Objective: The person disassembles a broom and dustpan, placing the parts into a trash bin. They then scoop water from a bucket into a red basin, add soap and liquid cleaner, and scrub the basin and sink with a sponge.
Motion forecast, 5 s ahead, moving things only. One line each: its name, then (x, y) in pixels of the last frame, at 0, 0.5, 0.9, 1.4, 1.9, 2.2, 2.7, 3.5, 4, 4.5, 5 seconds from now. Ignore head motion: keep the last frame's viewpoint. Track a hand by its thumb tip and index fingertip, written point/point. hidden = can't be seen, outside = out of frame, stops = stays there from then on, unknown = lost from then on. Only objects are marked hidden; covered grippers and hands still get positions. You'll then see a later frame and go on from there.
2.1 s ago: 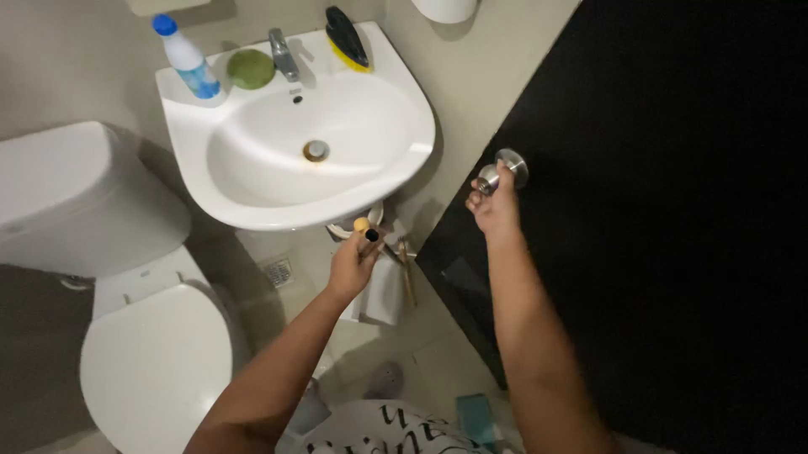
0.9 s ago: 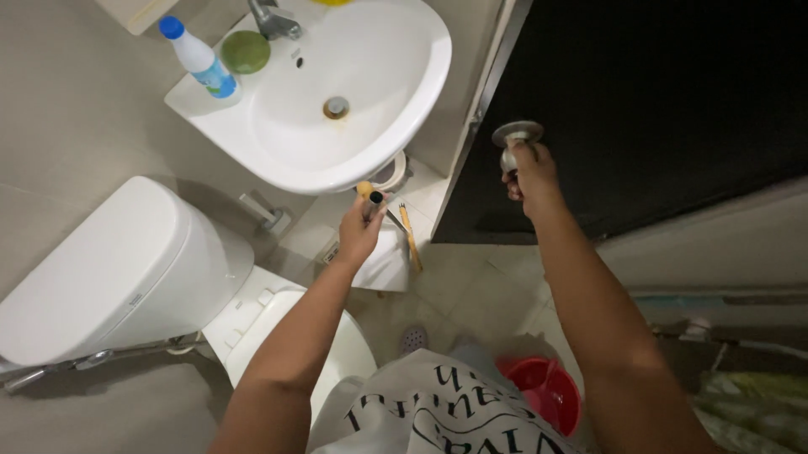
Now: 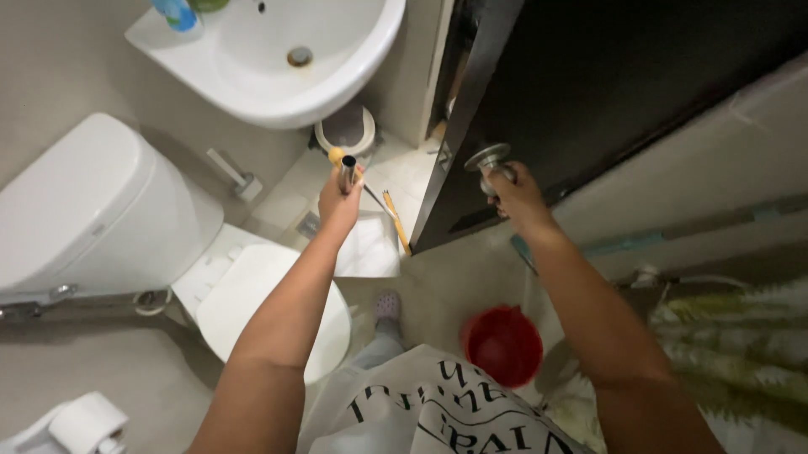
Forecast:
dark door with metal knob: (587, 101) (579, 168) (586, 172) (581, 216) stops
yellow-handled broom: (367, 192) (374, 212) (379, 207) (382, 208) (383, 220) (391, 219) (423, 218) (406, 217) (405, 214) (413, 203) (441, 144)
white long-handled dustpan: (367, 245) (371, 270) (376, 265) (380, 263) (379, 275) (376, 273) (374, 270) (395, 270) (388, 283) (390, 278) (389, 223)
left hand: (362, 182)/(356, 169) (366, 199)/(359, 186) (372, 194)/(365, 183) (375, 200)/(370, 186) (390, 201)/(384, 185) (388, 208)/(385, 191) (377, 200)/(392, 171) (408, 201)/(414, 178) (404, 185)/(406, 161) (419, 191)/(411, 158) (388, 176)/(388, 143)
right hand: (487, 168)/(492, 171) (520, 212)/(519, 212) (555, 225)/(550, 231) (468, 306)/(467, 299) (386, 237)/(387, 213) (388, 220)/(397, 190) (417, 197)/(424, 196) (404, 201)/(406, 185) (382, 197)/(404, 171) (400, 175)/(420, 162) (439, 110)/(465, 98)

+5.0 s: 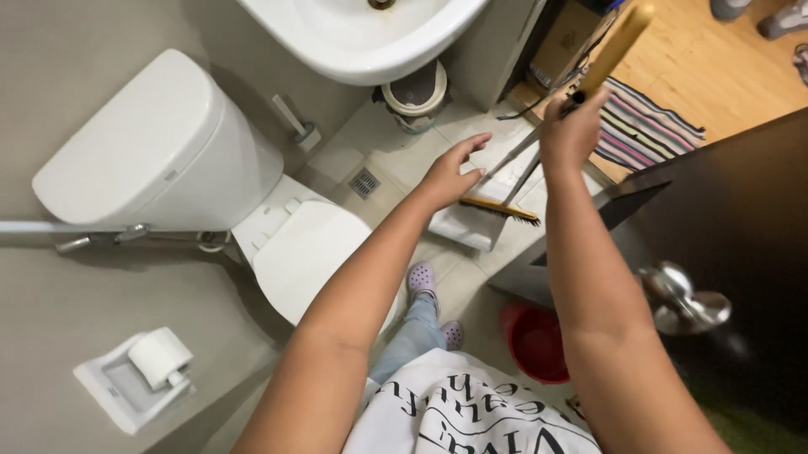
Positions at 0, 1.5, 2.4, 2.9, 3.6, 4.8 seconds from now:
yellow-handled broom: (550, 141) outside outside outside outside outside
white long-handled dustpan: (470, 221) (520, 36) outside outside outside outside
left hand: (483, 173)/(490, 134) outside outside outside outside outside
right hand: (558, 100)/(596, 88) outside outside outside outside outside

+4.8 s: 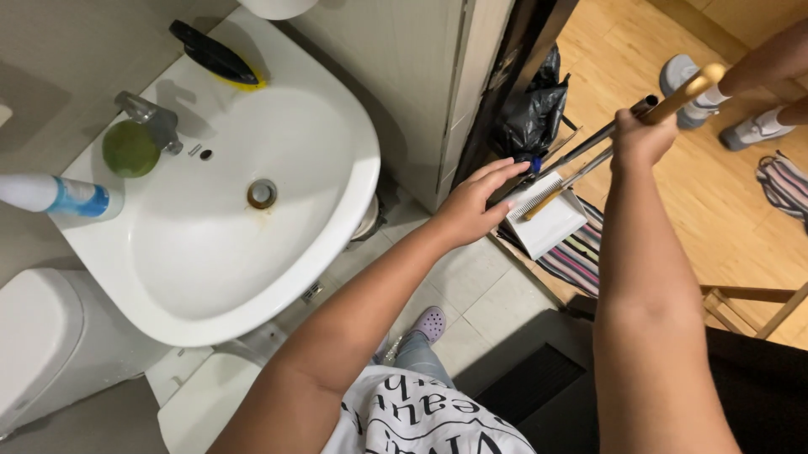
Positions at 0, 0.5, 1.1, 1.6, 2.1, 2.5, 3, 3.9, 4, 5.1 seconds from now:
yellow-handled broom: (611, 149) (601, 142) (577, 141) (579, 139) (577, 142) (565, 130) (570, 123) (546, 146) stops
white long-handled dustpan: (545, 214) (553, 211) (546, 220) (545, 221) (548, 222) (528, 222) stops
left hand: (510, 203)/(526, 162) (522, 201)/(537, 159) (531, 199)/(547, 158) (527, 196)/(541, 154) (518, 199)/(529, 157) (503, 202)/(513, 158) (496, 195)/(504, 153) (461, 221)/(463, 189) (453, 235)/(455, 201) (370, 371)/(364, 331)
right hand: (622, 110)/(643, 105) (618, 88)/(634, 91) (567, 100)/(616, 95) (554, 117)/(631, 97) (569, 118)/(634, 102) (546, 118)/(583, 115) (564, 103)/(574, 85) (537, 205)/(520, 182) (531, 217)/(514, 194) (416, 316)/(419, 303)

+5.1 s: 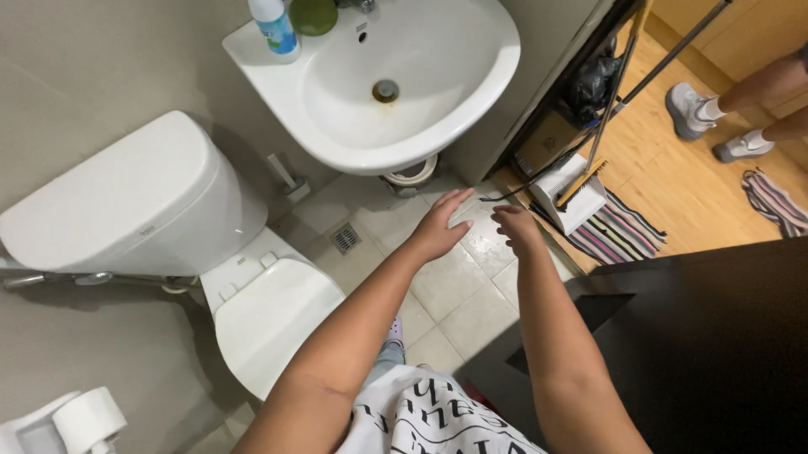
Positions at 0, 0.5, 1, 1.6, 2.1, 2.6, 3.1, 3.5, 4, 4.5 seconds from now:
dark door with metal knob: (688, 347) (688, 347) (688, 347) (685, 346) (736, 295) (706, 163) (696, 134) (675, 92) (706, 80) (781, 47)
left hand: (469, 224)/(470, 189) (497, 279)/(497, 239) (503, 336)/(508, 287) (480, 369)/(498, 320) (524, 343)/(526, 297) (542, 285)/(546, 239) (529, 164)/(518, 127) (530, 85)/(523, 61) (579, 30)/(574, 6) (643, 13)/outside
right hand: (493, 214)/(492, 210) (496, 256)/(500, 254) (473, 352)/(482, 339) (497, 423)/(523, 410) (509, 377)/(520, 353) (581, 293)/(579, 279) (565, 195)/(561, 195) (517, 102)/(578, 83) (556, 44)/(573, 47) (608, 25)/(599, 23)

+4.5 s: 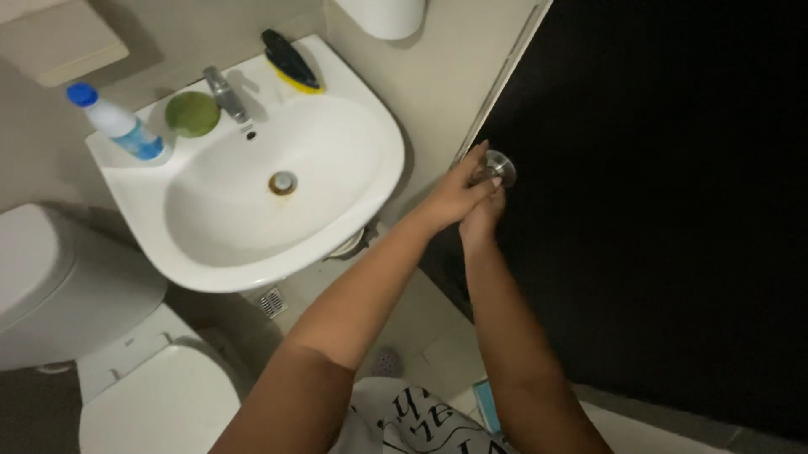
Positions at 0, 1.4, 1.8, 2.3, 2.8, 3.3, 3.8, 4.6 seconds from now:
dark door with metal knob: (650, 214) (641, 189) outside stops
left hand: (496, 181)/(484, 141) (471, 178)/(459, 141) (346, 213)/(325, 184) (170, 351)/(139, 327) outside outside outside outside
right hand: (481, 170)/(475, 165) (472, 148)/(508, 154) (378, 211)/(395, 191) (237, 308)/(236, 286) outside/(127, 452) outside outside outside

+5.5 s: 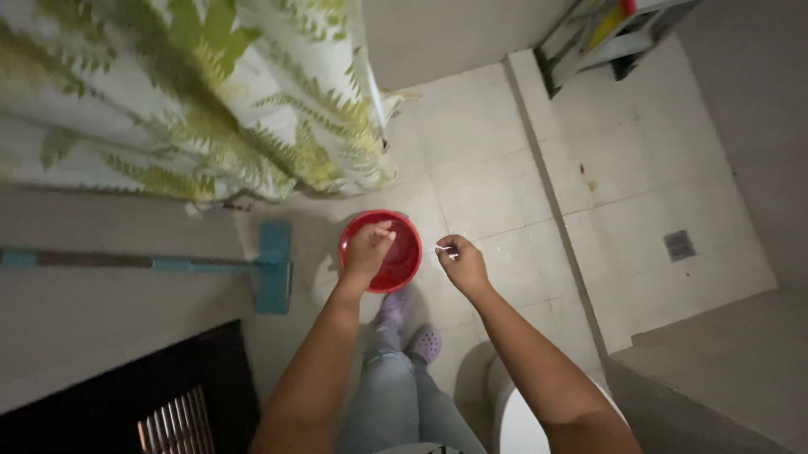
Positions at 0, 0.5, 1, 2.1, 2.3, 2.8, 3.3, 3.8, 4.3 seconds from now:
pinkish-red water dipper: (394, 247) (394, 247) (394, 247) (410, 240) (398, 232) (420, 248) (620, 427) outside outside
left hand: (392, 234)/(389, 236) (370, 246)/(375, 246) (365, 277)/(368, 264) (388, 272)/(388, 254) (386, 270)/(386, 252) (396, 270)/(393, 249) (491, 356)/(491, 323) outside outside
right hand: (437, 250)/(441, 245) (405, 251)/(410, 259) (366, 282)/(362, 283) (398, 268)/(398, 268) (401, 256)/(399, 270) (426, 281)/(427, 302) (547, 440)/outside outside outside

